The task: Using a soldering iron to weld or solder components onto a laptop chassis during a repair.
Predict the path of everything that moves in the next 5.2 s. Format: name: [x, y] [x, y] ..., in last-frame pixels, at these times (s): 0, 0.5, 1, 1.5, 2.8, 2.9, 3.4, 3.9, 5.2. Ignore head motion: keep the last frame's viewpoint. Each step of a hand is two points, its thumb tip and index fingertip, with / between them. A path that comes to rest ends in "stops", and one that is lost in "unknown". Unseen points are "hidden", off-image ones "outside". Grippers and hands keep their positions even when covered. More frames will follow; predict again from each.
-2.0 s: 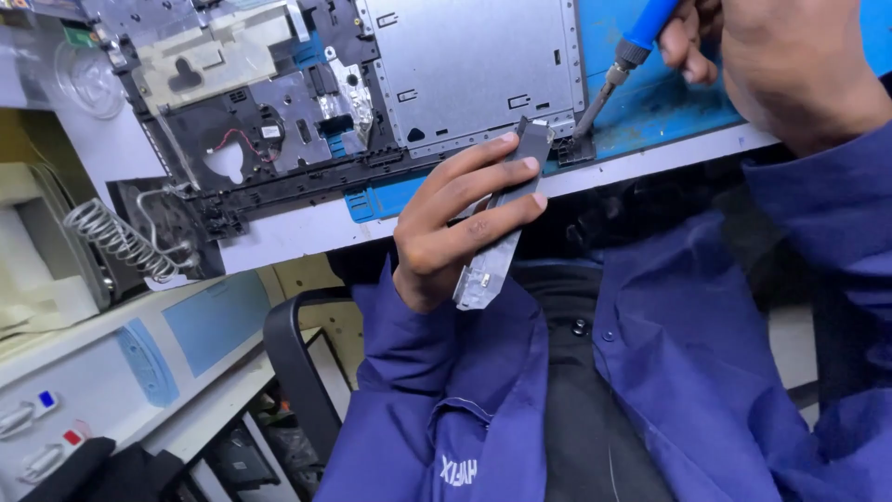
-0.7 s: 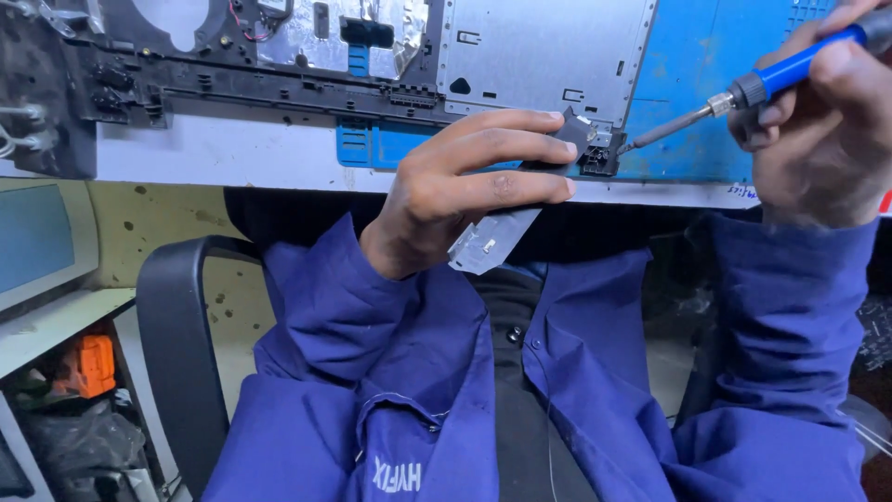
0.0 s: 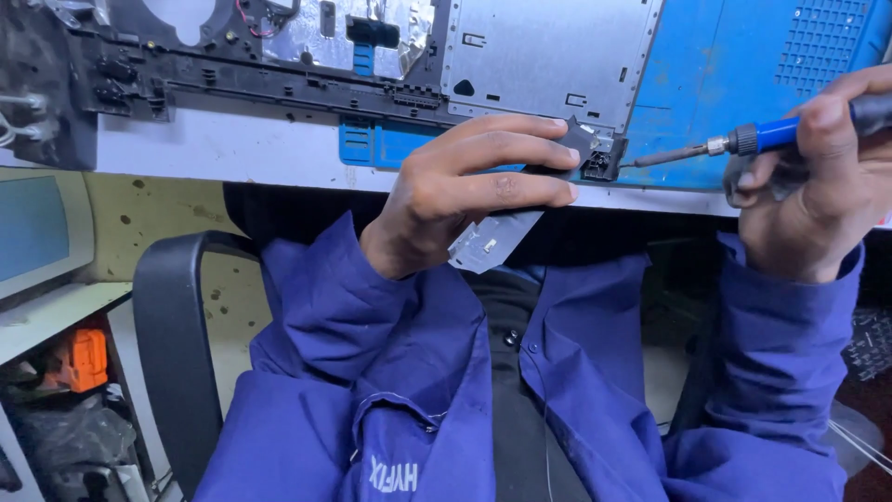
blue and black soldering iron: [776, 134] [762, 130] [756, 131] [756, 131] [752, 163] [746, 164] [758, 174] [770, 141] [758, 137]
left hand: [529, 197]/[566, 199] [531, 195]/[566, 194] [530, 194]/[567, 192] [530, 195]/[567, 197] [527, 195]/[565, 194] [530, 197]/[564, 195] [522, 192]/[564, 192] [529, 196]/[564, 196] [502, 196]/[567, 193]
right hand: [821, 96]/[822, 106] [809, 93]/[806, 104] [793, 96]/[809, 100] [793, 94]/[806, 99] [793, 140]/[803, 146] [784, 140]/[791, 149] [800, 157]/[804, 165] [813, 116]/[806, 118] [793, 102]/[820, 114]

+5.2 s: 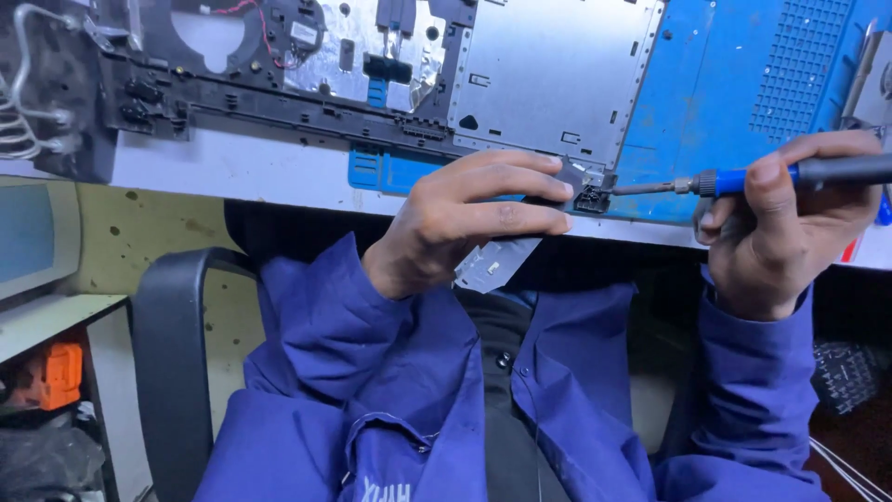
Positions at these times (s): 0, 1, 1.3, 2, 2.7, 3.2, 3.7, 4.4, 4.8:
blue and black soldering iron: [733, 181] [798, 174] [792, 169] [739, 158] [757, 155] [753, 179] [750, 173] [763, 178] [755, 167]
flat dark gray plastic strip: [523, 226] [546, 229] [554, 233] [541, 192] [526, 219] [541, 220] stops
left hand: [505, 227]/[563, 225] [561, 240]/[584, 230] [576, 251]/[592, 234] [562, 228]/[573, 188] [546, 224]/[557, 203] [555, 208]/[574, 201] [563, 199]/[580, 193] [562, 195]/[579, 192] [561, 190]/[578, 190]
right hand: [762, 153]/[786, 163] [758, 157]/[770, 165] [754, 159]/[754, 164] [724, 152]/[712, 163] [724, 158]/[722, 152] [713, 171]/[724, 167] [718, 163]/[730, 162] [730, 166]/[749, 167] [723, 158]/[739, 159]

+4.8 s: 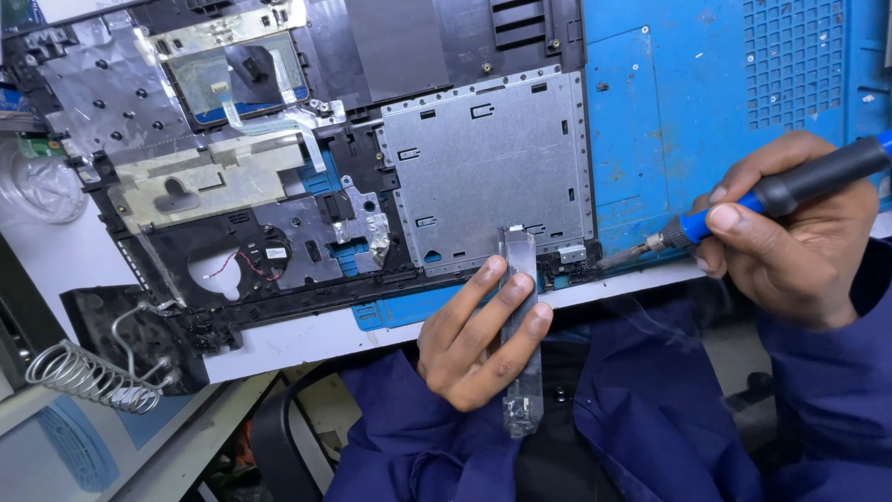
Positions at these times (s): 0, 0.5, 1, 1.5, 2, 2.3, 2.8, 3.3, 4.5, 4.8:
right hand: [708, 203]/[731, 195] [719, 198]/[738, 185] [720, 193]/[740, 179] [760, 185]/[775, 165] [736, 202]/[736, 186] [741, 198]/[739, 186] [726, 191]/[725, 182] [732, 192]/[730, 184] [727, 207]/[724, 191] [747, 208]/[748, 192]

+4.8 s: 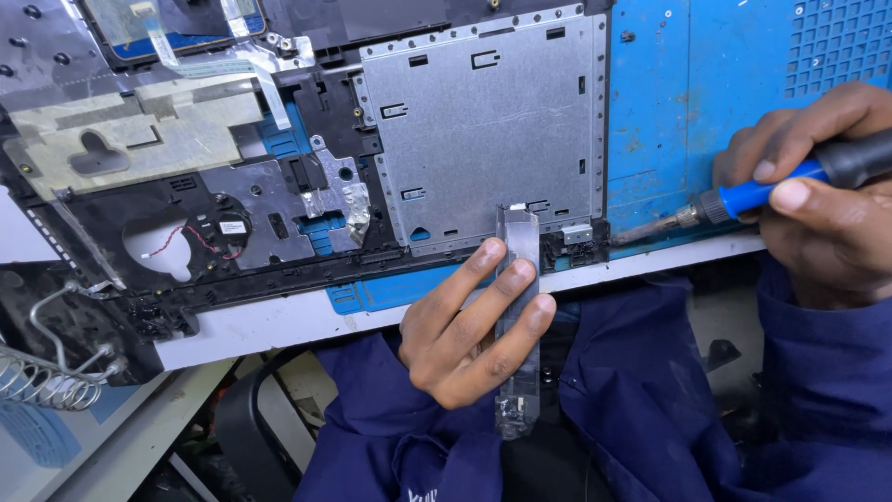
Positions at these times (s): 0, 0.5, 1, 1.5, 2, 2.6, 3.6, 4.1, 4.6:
blue and black soldering iron: [778, 185] [779, 186] [777, 181] [767, 178] [772, 174] [777, 172] [803, 152] [798, 150] [776, 142]
flat dark gray plastic strip: [519, 322] [520, 324] [522, 324] [521, 324] [523, 325] [524, 326] [499, 349] stops
left hand: [542, 286]/[541, 301] [544, 288]/[545, 303] [547, 283]/[548, 303] [545, 283]/[543, 302] [546, 290]/[546, 303] [546, 295]/[548, 305] [508, 344]/[530, 320] [497, 349]/[530, 324] [499, 350]/[530, 320]
right hand: [779, 188]/[779, 169] [777, 182]/[779, 166] [778, 174]/[780, 160] [765, 177]/[768, 160] [772, 163]/[770, 150] [771, 174]/[770, 160] [797, 177]/[752, 139] [774, 147]/[768, 133] [753, 127]/[759, 130]

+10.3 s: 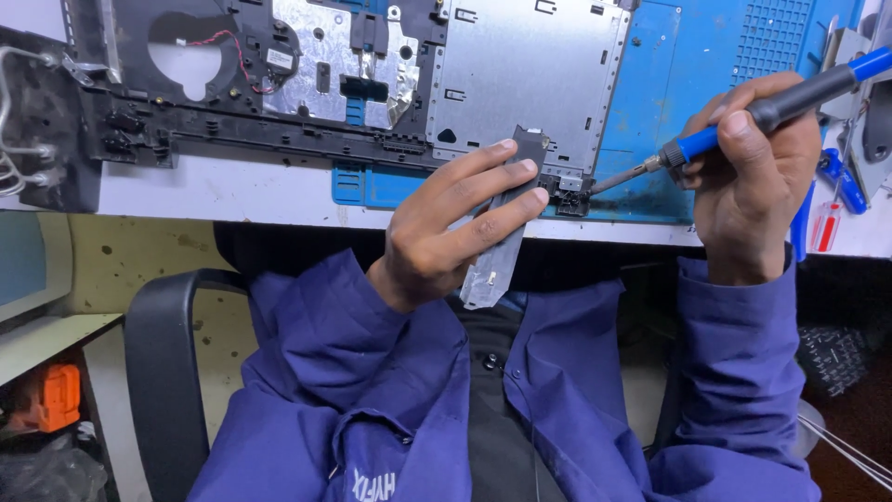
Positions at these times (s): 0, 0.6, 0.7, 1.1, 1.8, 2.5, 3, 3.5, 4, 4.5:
right hand: [730, 110]/[727, 112] [734, 110]/[731, 112] [731, 108]/[729, 110] [718, 100]/[719, 106] [718, 96]/[719, 105] [727, 101]/[729, 106] [723, 109]/[723, 113] [730, 114]/[727, 115] [725, 118]/[723, 119] [735, 116]/[734, 118]

